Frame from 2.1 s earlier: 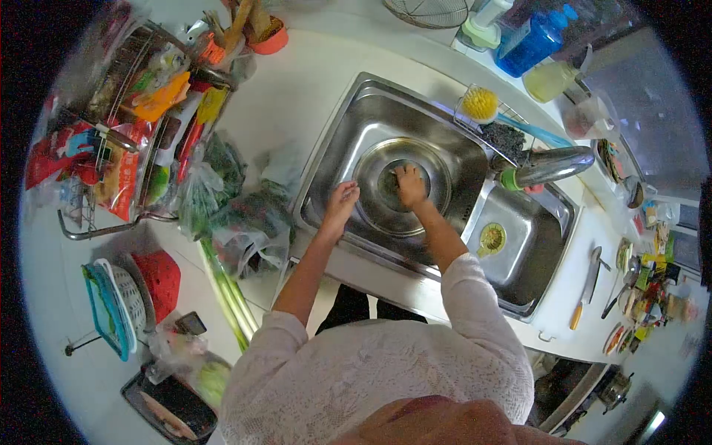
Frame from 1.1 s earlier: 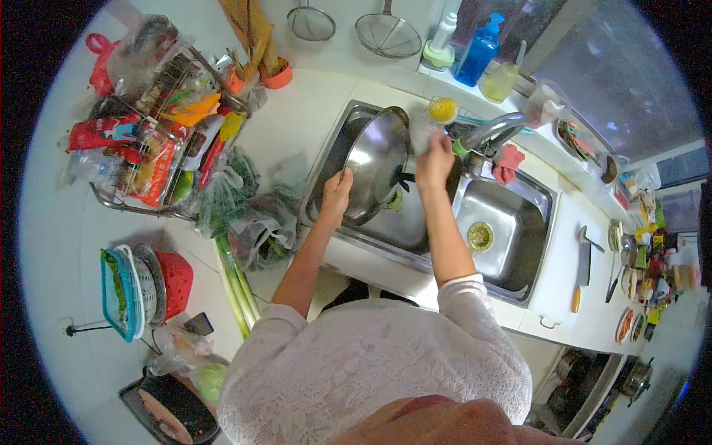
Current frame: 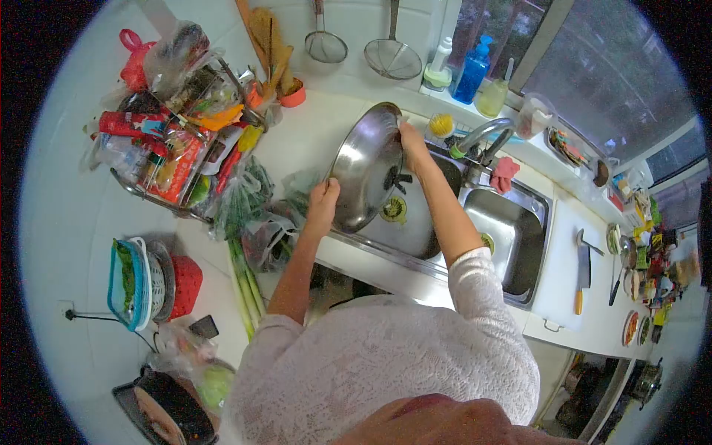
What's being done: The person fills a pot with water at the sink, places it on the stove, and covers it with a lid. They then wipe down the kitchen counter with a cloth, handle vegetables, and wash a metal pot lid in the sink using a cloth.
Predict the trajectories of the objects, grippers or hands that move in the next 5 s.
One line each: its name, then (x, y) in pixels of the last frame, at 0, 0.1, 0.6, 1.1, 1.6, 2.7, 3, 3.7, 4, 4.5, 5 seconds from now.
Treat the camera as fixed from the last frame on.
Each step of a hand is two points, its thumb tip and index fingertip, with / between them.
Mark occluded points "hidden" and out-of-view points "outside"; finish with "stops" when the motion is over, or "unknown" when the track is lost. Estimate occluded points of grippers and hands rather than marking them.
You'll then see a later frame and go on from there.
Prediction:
metal pot lid with black knob: (368, 167) (366, 161) (364, 171) (364, 154) (368, 155) (359, 148) (347, 144) (364, 141) (371, 162) (379, 172) (377, 174)
white dishcloth: (400, 122) (388, 111) (387, 115) (346, 154) (347, 157) (377, 114) (353, 189) (343, 156) (362, 125) (367, 123) (389, 115)
left hand: (332, 178)/(333, 195) (334, 173)/(336, 191) (331, 177)/(335, 189) (318, 161)/(336, 168) (319, 160)/(341, 164) (309, 168)/(328, 171) (289, 167)/(316, 161) (311, 160)/(331, 168) (325, 162)/(336, 180) (332, 163)/(343, 183) (334, 172)/(345, 181)
right hand: (401, 121)/(396, 122) (386, 112)/(389, 105) (385, 120)/(385, 115) (340, 185)/(336, 156) (350, 188)/(344, 164) (363, 129)/(376, 103) (358, 205)/(347, 186) (346, 188)/(335, 163) (353, 152)/(348, 131) (373, 139)/(365, 123) (393, 120)/(390, 106)

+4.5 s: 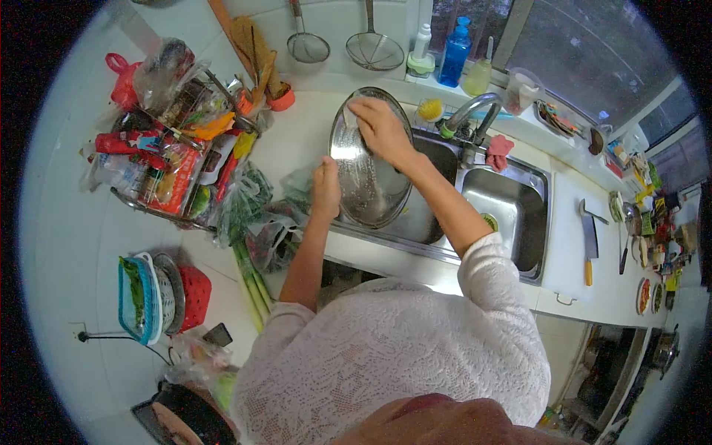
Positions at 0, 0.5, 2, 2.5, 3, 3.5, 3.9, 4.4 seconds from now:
metal pot lid with black knob: (372, 158) (370, 161) (359, 160) (355, 153) (358, 142) (339, 121) (342, 128) (331, 131)
white dishcloth: (354, 111) (375, 102) (366, 100) (368, 106) (349, 133) (371, 157) (370, 161) (364, 169)
left hand: (325, 154)/(338, 173) (327, 163)/(340, 172) (319, 171)/(329, 185) (318, 167)/(329, 176) (301, 156)/(324, 148) (273, 155)/(295, 134) (274, 161)/(298, 142) (259, 170)/(281, 148)
right hand: (362, 126)/(351, 112) (379, 107)/(375, 94) (366, 116)/(367, 96) (348, 139)/(360, 104) (335, 170)/(343, 128) (351, 200)/(355, 159) (363, 192)/(357, 166) (361, 199)/(351, 173)

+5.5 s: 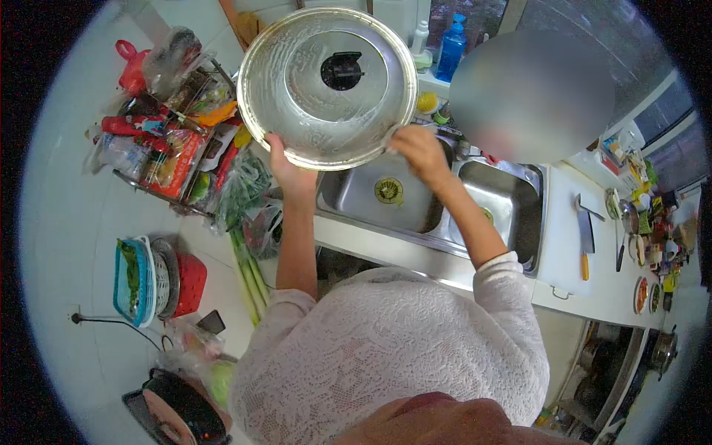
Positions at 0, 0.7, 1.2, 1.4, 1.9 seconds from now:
white dishcloth: (393, 141) (394, 144) (364, 167) (382, 153) (377, 153)
right hand: (405, 150)/(394, 141) (408, 154)/(398, 143) (376, 174)/(366, 163) (392, 163)/(385, 151) (391, 162)/(380, 150)

